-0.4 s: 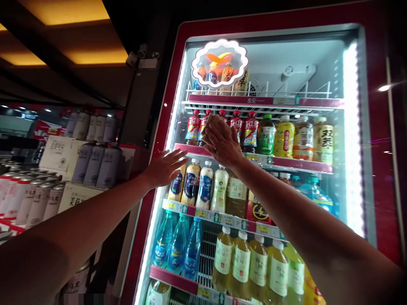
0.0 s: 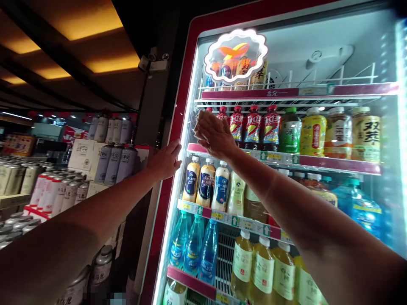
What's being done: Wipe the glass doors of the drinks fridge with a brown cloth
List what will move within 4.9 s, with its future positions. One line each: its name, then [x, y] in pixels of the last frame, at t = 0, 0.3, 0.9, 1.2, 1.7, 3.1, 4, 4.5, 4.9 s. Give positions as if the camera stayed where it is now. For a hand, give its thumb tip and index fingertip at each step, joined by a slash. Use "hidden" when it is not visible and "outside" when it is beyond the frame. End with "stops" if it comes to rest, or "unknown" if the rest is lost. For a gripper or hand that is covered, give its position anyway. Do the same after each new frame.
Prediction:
brown cloth: [202, 124] [197, 112] [171, 134] [170, 141] [195, 141] [264, 146] [344, 136] outside [339, 145]
left hand: [180, 160]/[183, 146] [179, 162]/[182, 148] [171, 160]/[175, 159] [168, 160]/[171, 146] [172, 162]/[178, 151] [216, 173]/[214, 152] [215, 175]/[212, 154] [218, 177]/[212, 154] [215, 179]/[213, 155]
right hand: [199, 140]/[197, 127] [191, 127]/[189, 115] [179, 145]/[168, 139] [179, 151]/[168, 147] [202, 153]/[191, 146] [271, 164]/[258, 152] [346, 163]/[332, 146] outside/[405, 141] unknown

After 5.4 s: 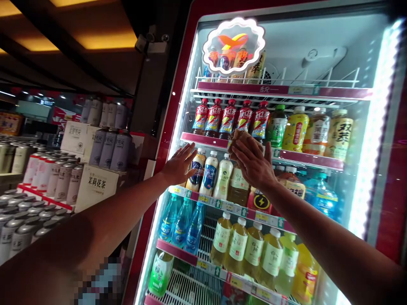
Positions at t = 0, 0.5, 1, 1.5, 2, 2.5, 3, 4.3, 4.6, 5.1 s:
brown cloth: [242, 142] [200, 132] [162, 142] [161, 151] [187, 140] [219, 147] [251, 159] [368, 151] [376, 174] [388, 180]
left hand: [195, 169]/[199, 151] [176, 171]/[181, 162] [168, 176]/[158, 148] [168, 178]/[162, 150] [185, 174]/[177, 146] [192, 175]/[185, 153] [231, 178]/[229, 155] [263, 188]/[269, 164] [265, 187]/[269, 166] [266, 190]/[270, 166]
right hand: [238, 158]/[231, 143] [201, 147]/[193, 130] [168, 156]/[158, 148] [168, 160]/[156, 151] [190, 158]/[179, 145] [221, 164]/[212, 149] [254, 174]/[243, 160] [355, 172]/[355, 151] [368, 193]/[369, 171] [370, 204]/[382, 183]

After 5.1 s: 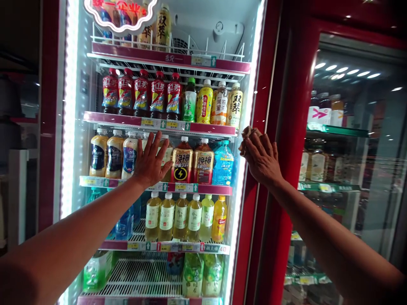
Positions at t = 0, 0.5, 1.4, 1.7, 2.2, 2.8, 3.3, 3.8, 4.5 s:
brown cloth: [249, 137] [234, 143] [185, 151] [169, 147] [145, 137] [99, 148] [66, 133] [41, 139] [65, 150]
left hand: [172, 161]/[169, 138] [171, 166]/[168, 145] [150, 177]/[157, 157] [134, 176]/[143, 159] [117, 174]/[124, 156] [86, 170]/[88, 149] [79, 170]/[54, 143] [58, 175]/[20, 148] [67, 174]/[57, 151]
right hand: [243, 158]/[244, 141] [230, 161]/[237, 143] [189, 165]/[181, 148] [173, 163]/[164, 144] [149, 159]/[134, 140] [110, 162]/[90, 145] [75, 151]/[57, 136] [52, 158]/[38, 143] [77, 170]/[52, 154]

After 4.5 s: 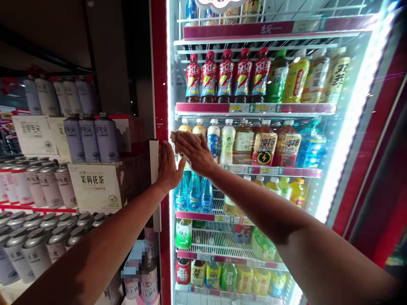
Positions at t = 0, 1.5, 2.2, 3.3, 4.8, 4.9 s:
brown cloth: [178, 139] [255, 146] [296, 147] [355, 151] [301, 164] [303, 156]
left hand: [185, 159]/[168, 141] [218, 167]/[207, 146] [249, 162]/[245, 142] [248, 163]/[247, 143] [240, 176]/[252, 163] [239, 177]/[251, 165]
right hand: [186, 156]/[173, 143] [258, 160]/[256, 146] [293, 161]/[302, 145] [342, 164]/[354, 146] [297, 178]/[302, 166] [297, 173]/[307, 160]

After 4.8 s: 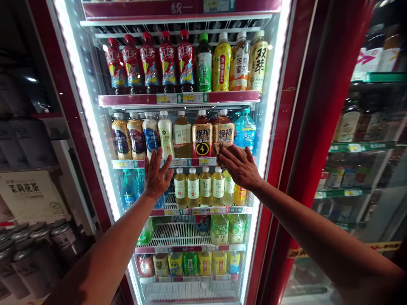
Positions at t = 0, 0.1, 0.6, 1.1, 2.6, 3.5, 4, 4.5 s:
brown cloth: [223, 153] [223, 145] [199, 153] [176, 155] [97, 151] [92, 175] [103, 164] [121, 162]
left hand: [172, 170]/[172, 156] [171, 172]/[172, 158] [166, 183]/[166, 166] [133, 180]/[126, 163] [117, 187]/[104, 169] [119, 203]/[88, 188] [115, 195]/[92, 183] [126, 187]/[108, 172]
right hand: [225, 167]/[219, 156] [223, 163]/[221, 149] [203, 167]/[195, 154] [182, 169]/[167, 159] [116, 165]/[86, 157] [101, 183]/[78, 179] [117, 178]/[96, 171] [128, 178]/[107, 167]

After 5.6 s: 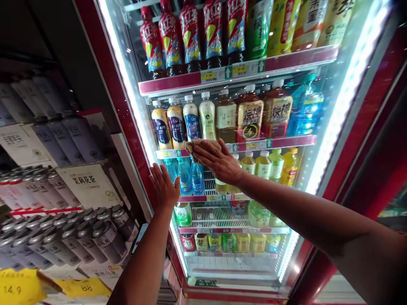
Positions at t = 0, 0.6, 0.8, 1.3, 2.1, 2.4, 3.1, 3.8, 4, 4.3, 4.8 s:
brown cloth: [198, 148] [230, 140] [236, 143] [270, 134] [301, 133] [326, 126] [354, 124] [326, 140] [305, 154] [300, 153] [288, 156]
left hand: [179, 177]/[161, 164] [179, 176]/[160, 165] [181, 175]/[160, 165] [229, 168]/[224, 148] stops
right hand: [209, 159]/[195, 150] [238, 157]/[228, 146] [244, 159]/[237, 149] [267, 151]/[268, 137] [298, 150]/[305, 135] [314, 146]/[330, 130] [333, 147]/[351, 128] [314, 161]/[325, 147] [301, 168]/[306, 157] [297, 167]/[301, 155] [284, 170]/[284, 159]

